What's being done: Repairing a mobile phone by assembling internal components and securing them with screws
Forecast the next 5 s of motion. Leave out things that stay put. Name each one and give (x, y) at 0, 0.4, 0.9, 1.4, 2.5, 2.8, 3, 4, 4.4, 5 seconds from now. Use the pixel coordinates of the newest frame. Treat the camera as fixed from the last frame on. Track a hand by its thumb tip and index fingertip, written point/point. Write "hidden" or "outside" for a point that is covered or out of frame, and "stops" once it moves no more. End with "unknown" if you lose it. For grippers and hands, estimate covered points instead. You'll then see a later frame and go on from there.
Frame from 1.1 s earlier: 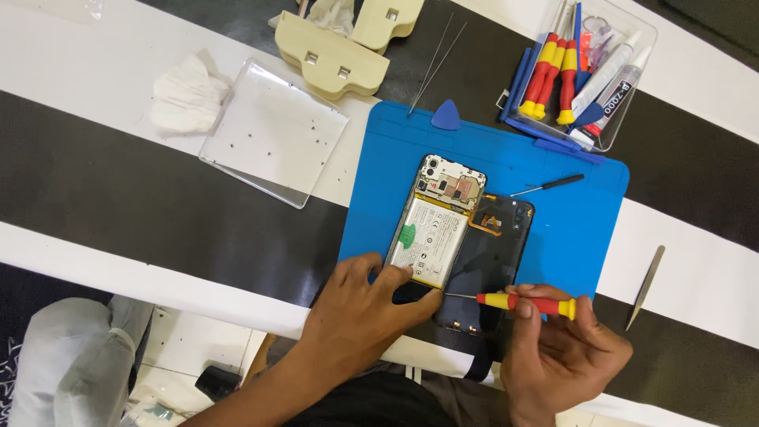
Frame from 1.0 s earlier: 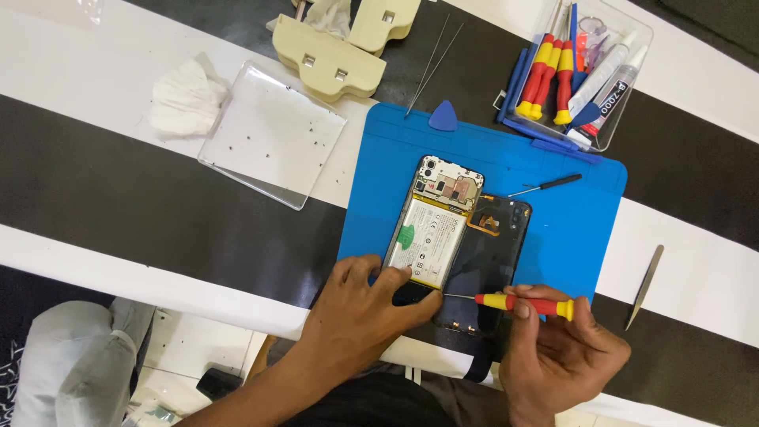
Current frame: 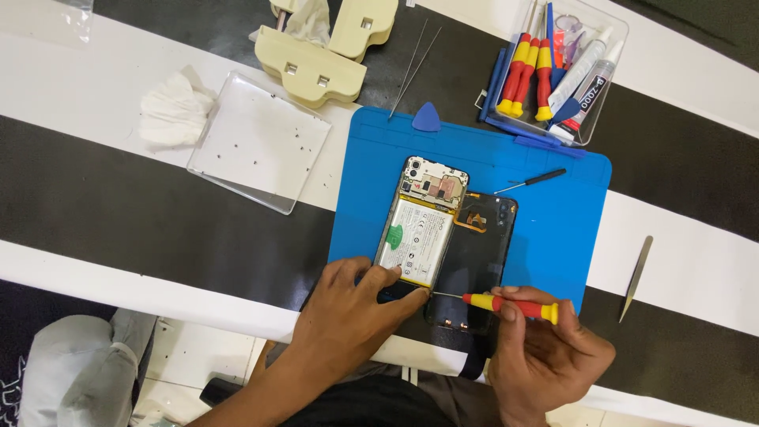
red and yellow screwdriver: (506, 306) (502, 311) (463, 335) (458, 331) (467, 317) (470, 320) (472, 320) (465, 322) (469, 331) (471, 316)
left hand: (397, 299)/(421, 288) (398, 300)/(421, 287) (388, 303)/(420, 286) (390, 303)/(418, 285) (390, 297)/(383, 266) (374, 288)/(407, 258) (384, 282)/(381, 236) stops
right hand: (509, 306)/(563, 312) (501, 311)/(562, 319) (485, 337)/(444, 321) (471, 341)/(445, 312) (484, 329)/(487, 322) (484, 328)/(494, 320) (469, 329)/(490, 315) (485, 324)/(447, 303) (482, 323)/(459, 315) (484, 332)/(492, 305)

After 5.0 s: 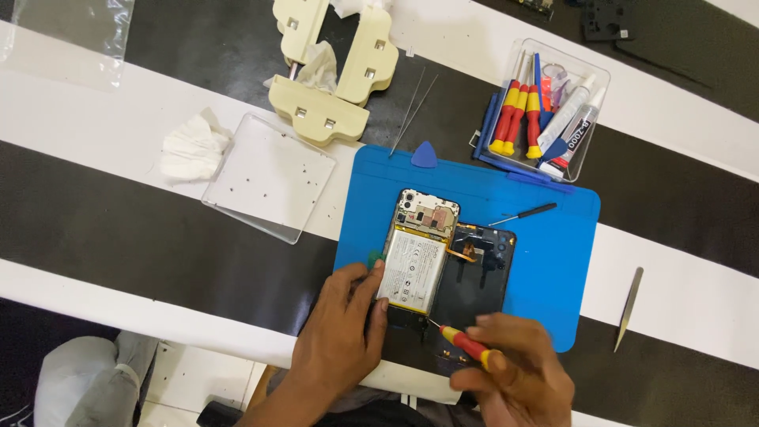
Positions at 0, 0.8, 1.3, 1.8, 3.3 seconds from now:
black phone back cover: (473, 293) (473, 293) (473, 293) (465, 294) (454, 292)
left hand: (383, 304)/(379, 262) (383, 304)/(373, 254) (392, 306)/(367, 248) (398, 308)/(370, 250) (398, 308)/(380, 240)
right hand: (478, 360)/(485, 333) (463, 355)/(492, 344) (469, 364)/(476, 358) (469, 355)/(480, 341) (465, 356)/(451, 344)

